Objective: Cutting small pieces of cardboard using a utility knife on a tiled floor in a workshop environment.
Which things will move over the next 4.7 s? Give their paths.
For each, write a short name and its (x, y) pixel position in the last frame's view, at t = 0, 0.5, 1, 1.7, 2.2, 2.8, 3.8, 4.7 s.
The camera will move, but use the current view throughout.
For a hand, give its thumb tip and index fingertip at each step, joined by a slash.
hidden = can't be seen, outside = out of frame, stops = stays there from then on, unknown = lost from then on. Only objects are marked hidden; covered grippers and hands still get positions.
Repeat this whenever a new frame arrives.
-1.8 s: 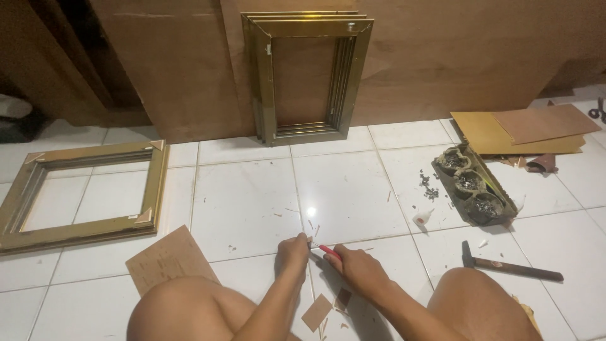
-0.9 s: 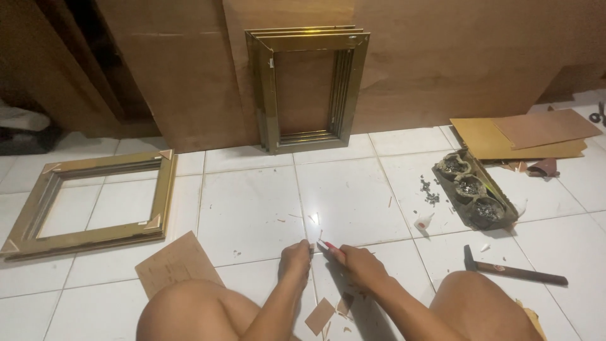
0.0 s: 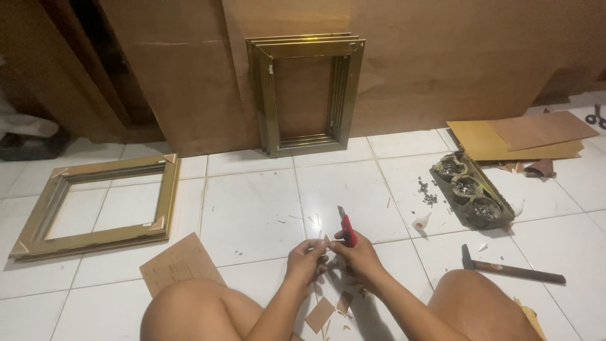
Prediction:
red utility knife: (347, 228) (337, 251) (333, 256) (331, 256) (328, 257) stops
small cardboard chip: (326, 242) (309, 251) (310, 248) (310, 246) (311, 248) stops
left hand: (325, 242)/(325, 245) (304, 252)/(311, 255) stops
right hand: (329, 242)/(336, 240) (331, 256)/(346, 268) (330, 255)/(340, 273) (328, 256)/(340, 274) (324, 257)/(340, 277) (327, 266)/(335, 270) (328, 267)/(346, 279) (327, 269)/(343, 283)

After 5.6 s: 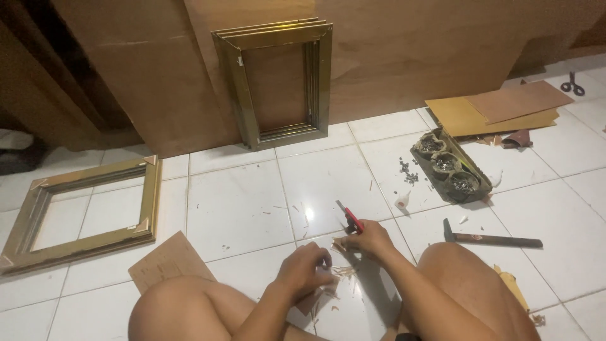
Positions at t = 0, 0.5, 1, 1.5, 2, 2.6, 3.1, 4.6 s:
red utility knife: (352, 219) (354, 213) (341, 218) (347, 209) (329, 213) (312, 220) (314, 226) (328, 208)
rectangular brown cardboard piece: (308, 301) (308, 301) (303, 272) (304, 211) (305, 216) (307, 216) (308, 217) hidden
left hand: (331, 279)/(326, 269) (323, 266)/(313, 254) (290, 267)/(295, 262) (301, 213)/(304, 221) (305, 232)/(299, 214) (301, 223)/(298, 230) (302, 222)/(296, 231) (283, 253)/(293, 255)
right hand: (341, 244)/(348, 236) (344, 226)/(351, 229) (337, 235)/(341, 232) (339, 219)/(342, 222) (329, 216)/(331, 233) (312, 226)/(319, 236) (313, 229)/(322, 244) (316, 216)/(316, 223)

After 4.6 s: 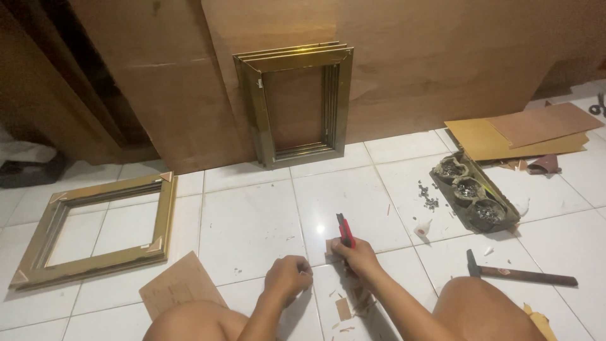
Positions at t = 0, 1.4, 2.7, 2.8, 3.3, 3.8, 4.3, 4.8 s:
red utility knife: (346, 232) (334, 243) (333, 241) (332, 241) (332, 242) (335, 251) (353, 243) (365, 222)
cardboard corner piece: (332, 246) (325, 238) (324, 237) (326, 236) (327, 237) (328, 240) (327, 243) (338, 238)
left hand: (299, 280)/(309, 282) (314, 241)/(315, 250) (305, 263)/(317, 249) (305, 260)/(318, 249) (320, 240)/(314, 250) (323, 242)/(314, 249) (327, 240)/(321, 244) (341, 233)/(334, 241)
right hand: (334, 241)/(332, 247) (335, 249)/(341, 266) (336, 250)/(339, 262) (334, 249)/(339, 262) (335, 251)/(340, 263) (337, 259)/(341, 272) (345, 258)/(347, 256) (346, 239)/(356, 231)

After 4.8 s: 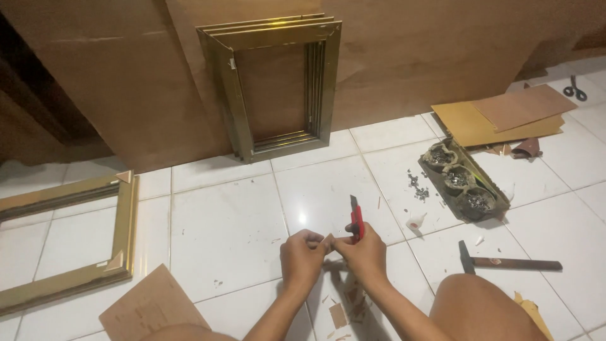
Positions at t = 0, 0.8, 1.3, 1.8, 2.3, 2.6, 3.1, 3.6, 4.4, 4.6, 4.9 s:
red utility knife: (357, 222) (369, 223) (337, 237) (346, 239) (357, 233) (343, 230) (328, 246) (327, 248) (321, 247) (319, 242) (335, 235)
cardboard corner piece: (328, 242) (317, 219) (315, 225) (315, 223) (335, 227) (326, 227) (305, 229) (307, 230) (306, 231) (306, 229) (313, 231)
left hand: (330, 236)/(323, 245) (311, 218)/(314, 215) (309, 227)/(311, 229) (307, 226)/(310, 223) (323, 227)/(326, 224) (326, 232)/(323, 236) (297, 229)/(305, 237) (298, 231)/(296, 241) (301, 230)/(295, 240) (299, 232)/(294, 239) (310, 231)/(308, 238)
right hand: (337, 242)/(347, 232) (350, 238)/(364, 240) (335, 245)/(347, 254) (340, 242)/(340, 253) (341, 233)/(343, 239) (329, 237)/(335, 246) (328, 249)/(341, 266) (325, 251)/(340, 267) (318, 251)/(333, 267) (317, 248)/(334, 262) (334, 235)/(336, 262)

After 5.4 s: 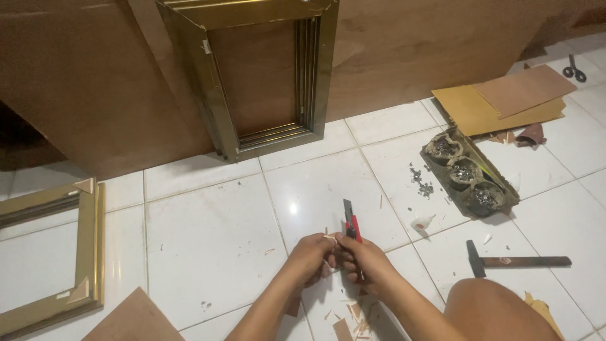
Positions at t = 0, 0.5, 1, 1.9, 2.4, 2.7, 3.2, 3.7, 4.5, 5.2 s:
red utility knife: (352, 229) (350, 227) (346, 229) (333, 251) (328, 250) (329, 250) (329, 252) (329, 252) (363, 245) (365, 253)
small brown cardboard square: (342, 331) (342, 331) (342, 331) (342, 331) (342, 331) (342, 331) (342, 331) (342, 331) (342, 322) (342, 314)
cardboard corner piece: (329, 237) (319, 237) (325, 241) (306, 237) (306, 237) (307, 237) (307, 238) (308, 238) (333, 226) (362, 305)
left hand: (332, 243)/(335, 252) (308, 237)/(318, 230) (322, 248)/(327, 250) (300, 239)/(303, 245) (300, 239)/(305, 245) (301, 240)/(302, 246) (299, 240)/(306, 245) (301, 238)/(307, 244) (326, 225)/(330, 247) (344, 311)/(339, 301)
right hand: (337, 234)/(350, 251) (340, 237)/(348, 252) (334, 246)/(331, 250) (332, 255)/(335, 262) (326, 255)/(340, 268) (327, 252)/(342, 270) (329, 257)/(345, 272) (326, 255)/(342, 271) (357, 247)/(363, 241) (372, 262)/(369, 255)

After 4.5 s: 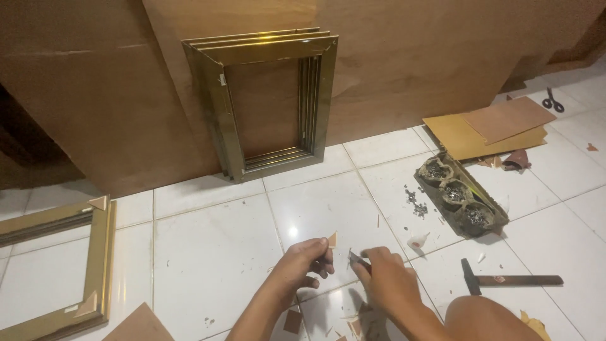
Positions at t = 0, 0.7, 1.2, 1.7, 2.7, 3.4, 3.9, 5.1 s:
red utility knife: (361, 262) (363, 270) (374, 272) (369, 265) (389, 248) (350, 262) (332, 286) (328, 290)
rectangular brown cardboard piece: (293, 322) hidden hidden (303, 292) (251, 319) stops
small brown cardboard square: (342, 338) (341, 330) (327, 337) (299, 322) (316, 298) (326, 330) stops
cardboard corner piece: (332, 241) (360, 321) (360, 321) (360, 321) (360, 321) hidden hidden hidden
cardboard triangle: hidden hidden hidden hidden (359, 265) (338, 281) (309, 282) (308, 284)
left hand: (326, 240)/(329, 261) (344, 328)/(339, 318) outside/(325, 334) (295, 293)/(295, 287) (312, 292)/(307, 299) (333, 272)/(338, 287) (299, 283)/(312, 289) (299, 284)/(311, 290)
right hand: (355, 264)/(361, 259) (370, 279)/(367, 272) (360, 322)/(352, 314) (377, 286)/(375, 268) (373, 254)/(371, 253) (337, 278)/(340, 277) (330, 289)/(346, 304) (327, 290)/(344, 308)

